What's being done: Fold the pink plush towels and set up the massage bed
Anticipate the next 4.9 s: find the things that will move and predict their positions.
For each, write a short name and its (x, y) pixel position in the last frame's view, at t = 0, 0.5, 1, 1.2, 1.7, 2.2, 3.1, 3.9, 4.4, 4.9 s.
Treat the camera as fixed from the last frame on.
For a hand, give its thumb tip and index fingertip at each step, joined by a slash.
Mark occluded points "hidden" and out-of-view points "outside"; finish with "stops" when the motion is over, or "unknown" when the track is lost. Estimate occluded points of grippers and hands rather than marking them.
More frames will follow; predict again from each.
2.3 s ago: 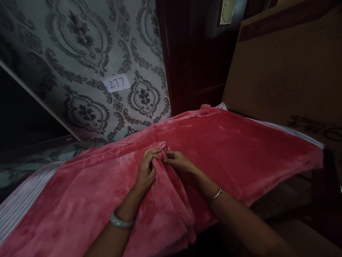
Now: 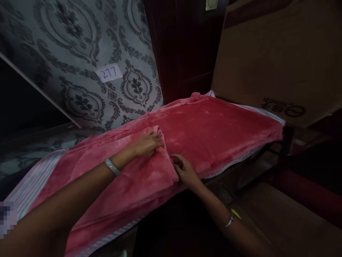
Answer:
folded pink plush towel: (120, 180) (122, 180) (119, 175) (119, 172) (121, 172) (117, 174) stops
left hand: (154, 149)/(163, 151) (152, 147)/(160, 148) (156, 150)/(165, 150) (154, 149)/(163, 140) (154, 147)/(156, 133) (155, 148)/(157, 135) (157, 148)/(157, 136) (169, 193)/(175, 173) (169, 194)/(176, 174) (149, 190)/(154, 174)
right hand: (172, 164)/(168, 157) (169, 168)/(164, 160) (168, 171)/(168, 178) (172, 163)/(167, 164) unknown

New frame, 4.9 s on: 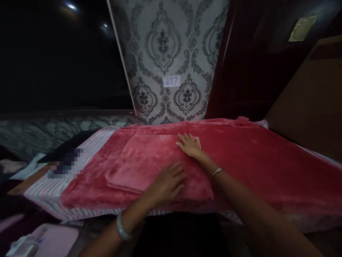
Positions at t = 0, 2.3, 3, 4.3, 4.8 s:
left hand: (182, 185)/(188, 174) (140, 136)/(139, 138) (151, 145)/(150, 138) (152, 143)/(150, 137) (136, 148)/(133, 150)
right hand: (175, 144)/(177, 136) (139, 171)/(136, 161) (144, 162)/(140, 155) (169, 150)/(169, 141) unknown

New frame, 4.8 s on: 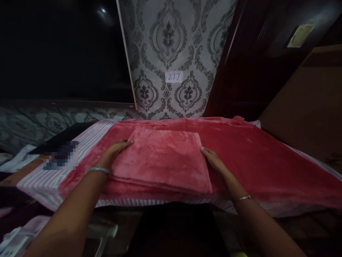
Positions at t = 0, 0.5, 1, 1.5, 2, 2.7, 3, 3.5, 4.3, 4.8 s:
folded pink plush towel: (163, 157) (164, 156) (173, 157) (173, 155) (173, 155) (173, 155) (173, 155) (173, 155) (173, 155) (174, 151)
left hand: (137, 142)/(133, 144) (136, 140)/(133, 137) (142, 149)/(141, 147) (166, 145)/(159, 135) (165, 148)/(159, 138) (153, 165)/(153, 152) (154, 166)/(153, 153) (151, 166)/(152, 153) (139, 184)/(150, 169) (131, 170)/(138, 160)

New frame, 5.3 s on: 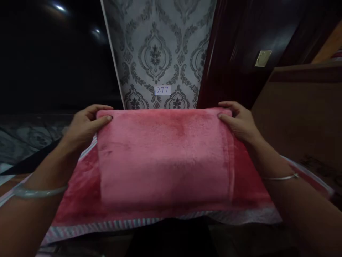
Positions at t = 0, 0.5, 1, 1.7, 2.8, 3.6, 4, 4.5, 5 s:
folded pink plush towel: (166, 157) (166, 175) stops
left hand: (113, 118)/(112, 111) (141, 138)/(139, 138) (157, 155)/(155, 148) (154, 154)/(152, 147) (142, 154)/(139, 148) (164, 187)/(163, 171) (161, 185)/(161, 170) (168, 210)/(170, 187) (163, 208)/(166, 186)
right hand: (218, 116)/(217, 107) (193, 140)/(193, 138) (176, 151)/(176, 146) (180, 151)/(178, 146) (189, 152)/(188, 147) (171, 181)/(169, 168) (175, 181)/(172, 167) (175, 204)/(171, 184) (179, 201)/(174, 182)

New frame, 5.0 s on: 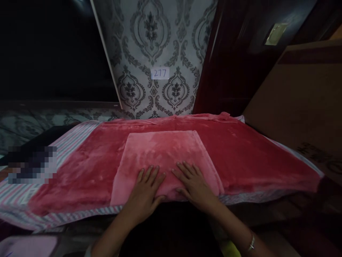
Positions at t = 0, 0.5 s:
left hand: (161, 194)/(164, 174) (127, 169)/(121, 160)
right hand: (177, 188)/(173, 170) (208, 164)/(209, 155)

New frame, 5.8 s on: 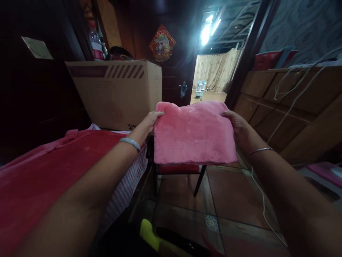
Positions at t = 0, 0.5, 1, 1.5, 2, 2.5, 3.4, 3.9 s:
left hand: (165, 114)/(164, 114) (166, 113)/(163, 114) (164, 113)/(161, 114) (162, 115)/(158, 110) (187, 129)/(179, 115) (187, 131)/(180, 118) (175, 116)/(172, 118) (179, 132)/(175, 116)
right hand: (219, 116)/(215, 117) (215, 113)/(214, 109) (215, 113)/(216, 108) (214, 116)/(216, 110) (191, 120)/(190, 113) (192, 121)/(190, 114) (199, 116)/(198, 114) (202, 122)/(204, 113)

